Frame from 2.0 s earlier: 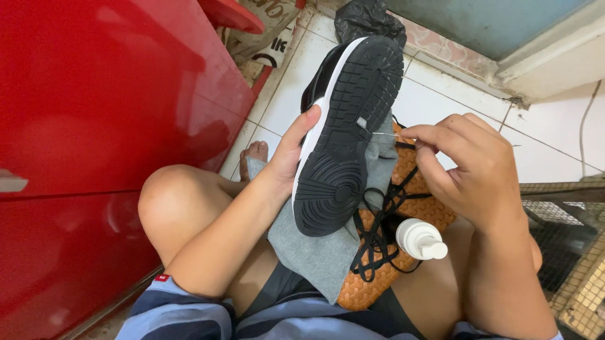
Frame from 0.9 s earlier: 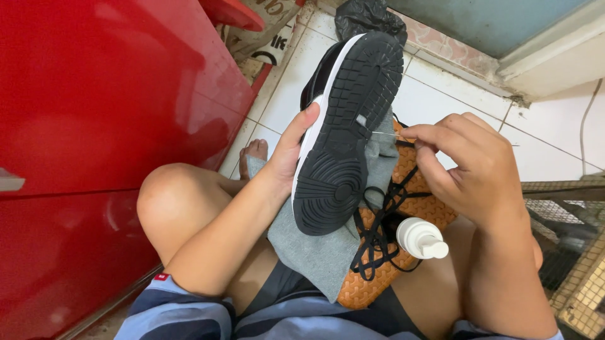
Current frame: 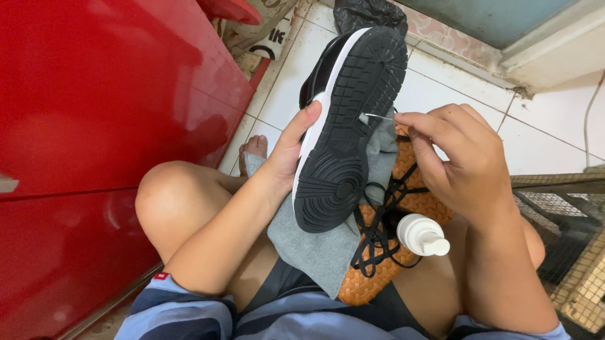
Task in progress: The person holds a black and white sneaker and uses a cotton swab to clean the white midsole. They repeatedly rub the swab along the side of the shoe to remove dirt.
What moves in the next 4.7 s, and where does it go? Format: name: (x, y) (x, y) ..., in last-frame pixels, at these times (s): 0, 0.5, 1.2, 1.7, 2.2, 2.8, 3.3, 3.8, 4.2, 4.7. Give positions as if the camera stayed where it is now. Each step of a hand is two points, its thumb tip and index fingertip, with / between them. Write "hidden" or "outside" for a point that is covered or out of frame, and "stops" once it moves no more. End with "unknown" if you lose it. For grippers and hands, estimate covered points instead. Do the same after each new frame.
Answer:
right hand: (420, 126)/(402, 120) (417, 125)/(400, 118) (419, 126)/(400, 120) (425, 126)/(405, 124) (421, 130)/(398, 128) (416, 131)/(398, 126) (423, 131)/(403, 131) stops

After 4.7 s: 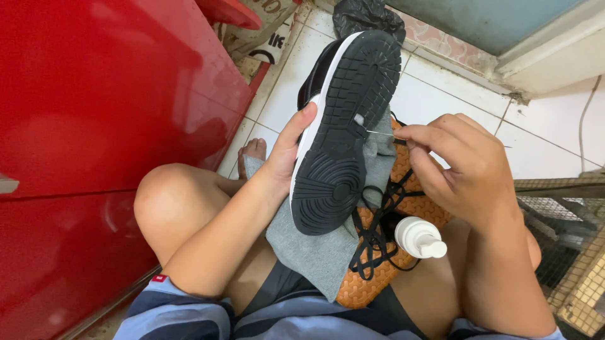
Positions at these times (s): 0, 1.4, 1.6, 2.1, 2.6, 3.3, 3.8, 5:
thin metal wire pick: (404, 136) (406, 131) (413, 127) (407, 129) (412, 127) (425, 124) (418, 128) (403, 124)
right hand: (422, 136)/(400, 136) (424, 133)/(401, 133) (429, 128)/(411, 127) (423, 131)/(403, 131) (428, 127)/(410, 128) (441, 126)/(422, 126) (430, 128)/(414, 129) (418, 127)/(398, 125)

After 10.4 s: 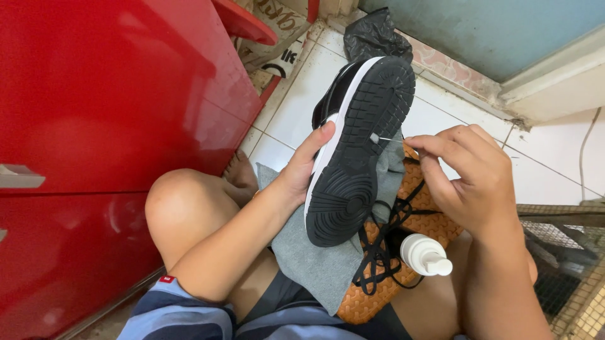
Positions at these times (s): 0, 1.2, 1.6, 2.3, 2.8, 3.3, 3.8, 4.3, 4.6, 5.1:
right hand: (432, 146)/(411, 144) (416, 146)/(402, 143) (419, 144)/(404, 140) (421, 144)/(404, 140) (427, 144)/(410, 142) stops

